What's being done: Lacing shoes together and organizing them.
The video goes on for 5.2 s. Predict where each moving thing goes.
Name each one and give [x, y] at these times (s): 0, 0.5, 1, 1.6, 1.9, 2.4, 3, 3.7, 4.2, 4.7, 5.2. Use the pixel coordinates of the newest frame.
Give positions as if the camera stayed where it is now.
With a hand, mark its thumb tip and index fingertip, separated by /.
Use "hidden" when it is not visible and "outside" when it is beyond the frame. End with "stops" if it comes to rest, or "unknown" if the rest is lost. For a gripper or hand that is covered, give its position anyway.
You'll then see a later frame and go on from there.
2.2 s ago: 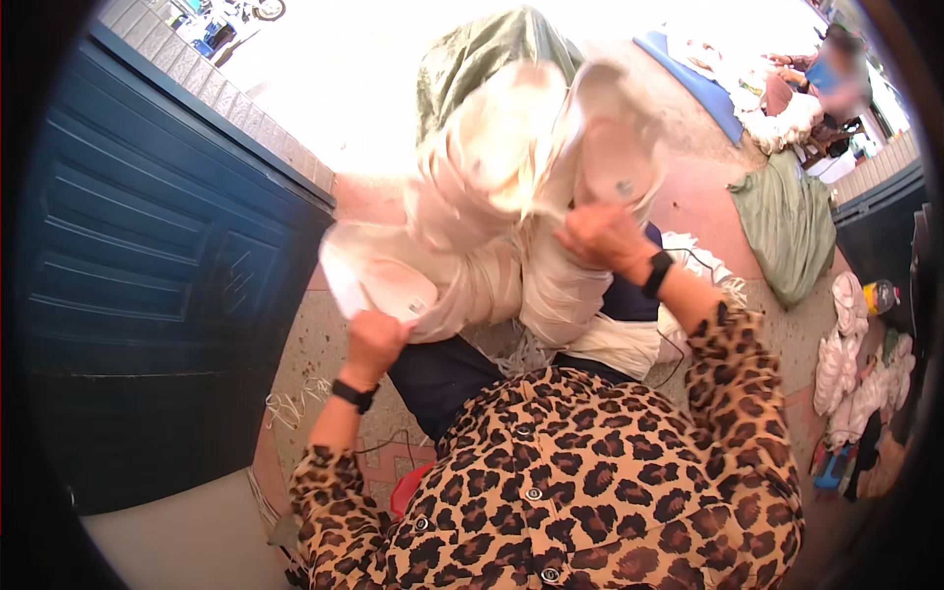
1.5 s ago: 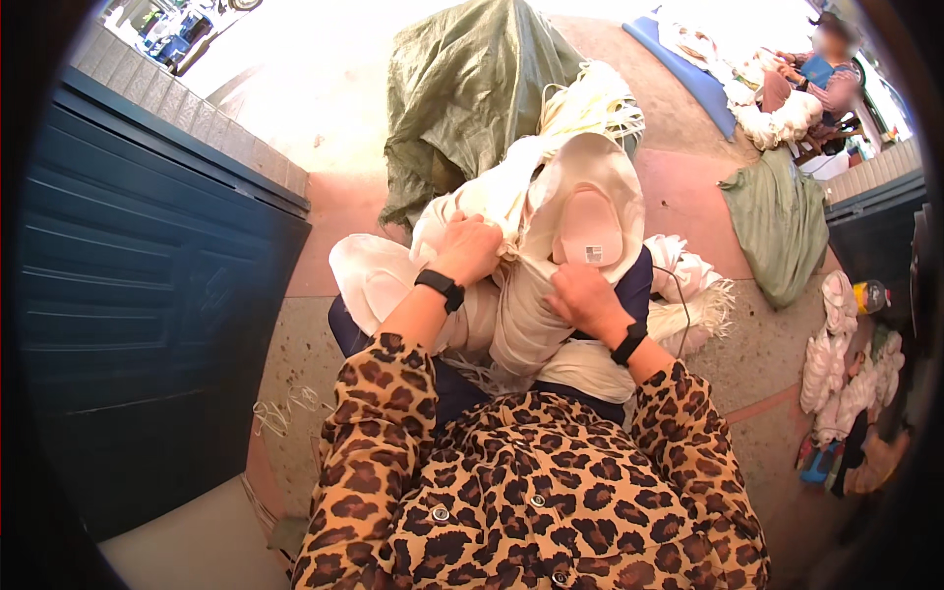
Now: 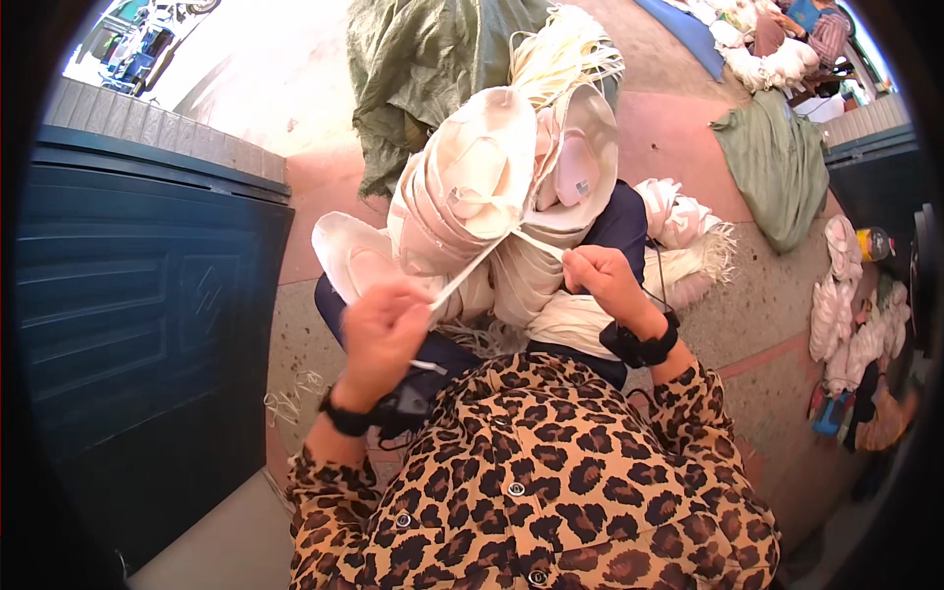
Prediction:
strung bundle of white shoe uppers: [487, 206] [482, 209] [499, 214] [511, 213] [507, 225] [489, 237] stops
white bundle tie string: [487, 254] [442, 314] [534, 247] [527, 231] [555, 236] [569, 225] [544, 179] [527, 191] [520, 227] [470, 260] [460, 269]
left hand: [415, 303]/[418, 296] [365, 404]/[356, 417] [470, 196]/[479, 188] [485, 219]/[479, 214] [385, 187]/[392, 194] [543, 259]/[551, 245] [532, 173]/[533, 185] [513, 182]/[519, 192] [506, 219]/[513, 205] [464, 287]/[472, 289] [448, 280]/[451, 301]
right hand: [560, 258]/[566, 283] [506, 218]/[508, 234] [541, 286]/[542, 284] [563, 258]/[550, 254] [619, 229]/[596, 236] [485, 192]/[467, 177] [563, 260]/[534, 254] [544, 201]/[540, 189] [530, 232]/[532, 225] [483, 120]/[467, 141] [464, 275]/[469, 290]

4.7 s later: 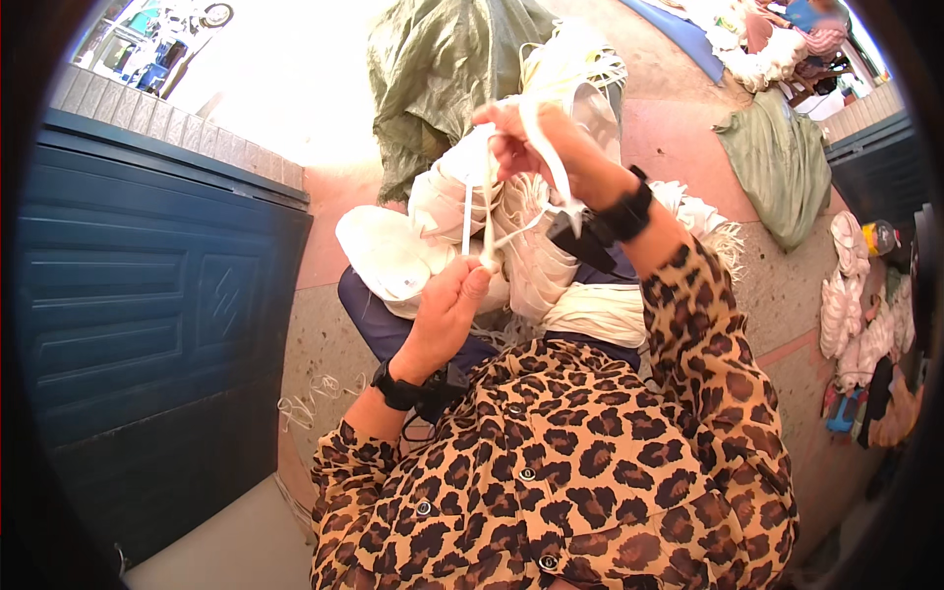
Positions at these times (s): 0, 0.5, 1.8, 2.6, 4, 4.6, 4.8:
white bundle tie string: [488, 243] [477, 257] [500, 260] [502, 268] [479, 271] [479, 261] [496, 273]
left hand: [482, 270]/[489, 274] [466, 266]/[470, 286] [496, 294]/[497, 274] [497, 275]/[500, 288] [452, 272]/[458, 255] [495, 316]/[507, 286] [476, 245]/[489, 226]
right hand: [498, 115]/[483, 136] [481, 266]/[485, 280] [497, 265]/[504, 276] [509, 272]/[495, 252] [503, 246]/[483, 249] [495, 299]/[487, 286] [502, 294]/[494, 284]

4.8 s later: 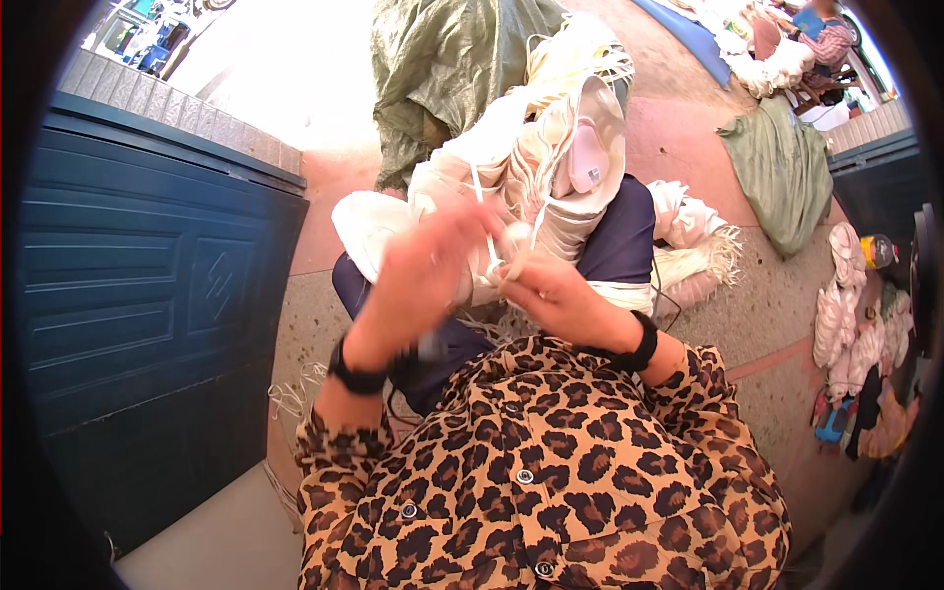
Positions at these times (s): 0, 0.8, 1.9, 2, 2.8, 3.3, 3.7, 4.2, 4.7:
strung bundle of white shoe uppers: [516, 177] [516, 177] [516, 177] [516, 177] [516, 177] [491, 199] [407, 152] [492, 115] [523, 102]
white bundle tie string: [497, 268] [519, 227] [499, 208] [502, 206] [483, 301] [434, 273] [448, 206] hidden hidden
left hand: [477, 238]/[492, 218] [512, 235]/[515, 243] [453, 227]/[455, 204] [457, 237]/[452, 200] [493, 323]/[497, 294] [430, 312]/[428, 293] [418, 181]/[372, 122] [531, 127]/[499, 71] [534, 124]/[495, 88]
right hand: [502, 291]/[494, 279] [534, 237]/[533, 226] [531, 217]/[517, 221] [538, 211]/[524, 215] [522, 120]/[516, 111] [510, 113]/[514, 108] [508, 72]/[490, 60] [570, 6]/outside [552, 84]/[569, 68]

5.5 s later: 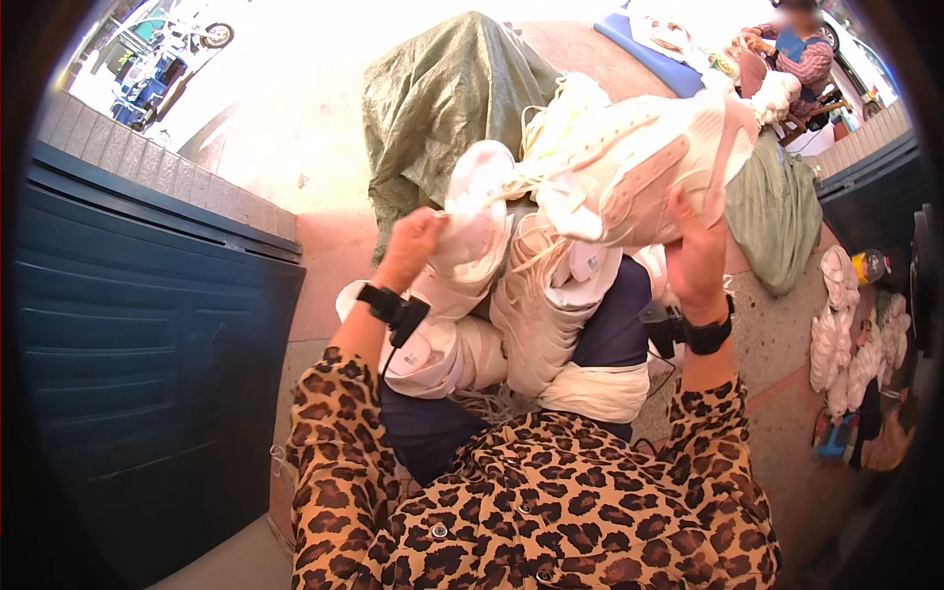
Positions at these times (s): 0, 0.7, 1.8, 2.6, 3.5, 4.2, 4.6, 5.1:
strung bundle of white shoe uppers: [546, 243] [358, 307] [489, 314] [490, 314] [446, 304] [403, 309] [425, 288] [468, 327]
white bundle tie string: hidden [185, 270] [419, 383] [421, 416] stops
left hand: [445, 217]/[441, 234] [87, 120]/[101, 114] [392, 397]/[384, 411] [471, 347]/[460, 346] [396, 448]/[374, 434] [377, 455]/[372, 440] [426, 346]/[416, 328] [430, 275]/[428, 277]

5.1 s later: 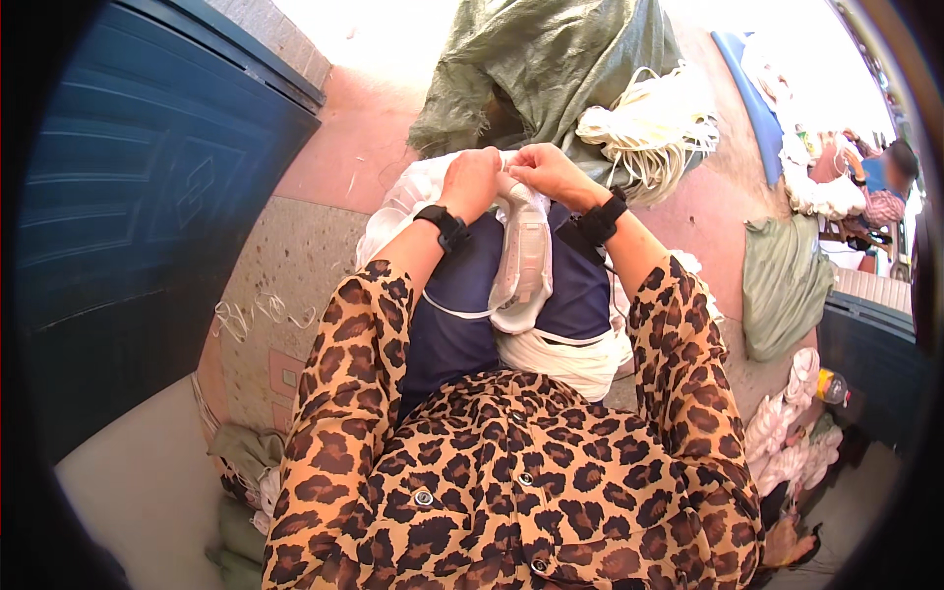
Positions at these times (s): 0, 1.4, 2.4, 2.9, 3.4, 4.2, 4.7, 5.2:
strung bundle of white shoe uppers: [519, 236] [426, 255] [435, 241] [423, 232] [428, 221] [432, 182] [435, 212] [433, 213]
left hand: [496, 168]/[493, 169] [379, 329]/[384, 334] [373, 329]/[360, 314] [348, 347]/[347, 352] [363, 333]/[353, 322] [333, 211]/[342, 204] [377, 285]/[387, 300] [362, 305]/[351, 304]
right hand: [515, 172]/[516, 176] [391, 270]/[399, 263] [384, 237]/[394, 234] [394, 206]/[396, 203] [405, 199]/[403, 194] [389, 221]/[401, 199] [408, 208]/[425, 186] [411, 204]/[424, 187]

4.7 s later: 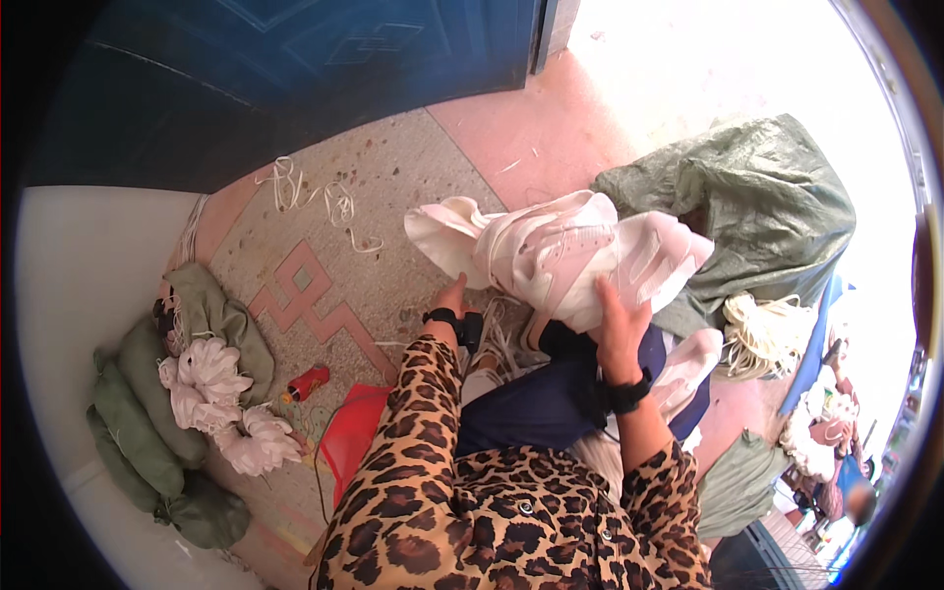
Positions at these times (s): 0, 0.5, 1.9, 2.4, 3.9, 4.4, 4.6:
strung bundle of white shoe uppers: [561, 254] [567, 259] [689, 386] [689, 386] [684, 373] stops
single white shoelace: hidden hidden [630, 457] [657, 454] [676, 358] stops
left hand: [463, 272]/[456, 287] [447, 288]/[436, 278] unknown
right hand: [602, 282]/[619, 266] [612, 284]/[622, 271] [647, 462]/[648, 457] [657, 464]/[656, 463] [684, 365]/[678, 362] [683, 358]/[676, 358] [682, 357]/[675, 355]

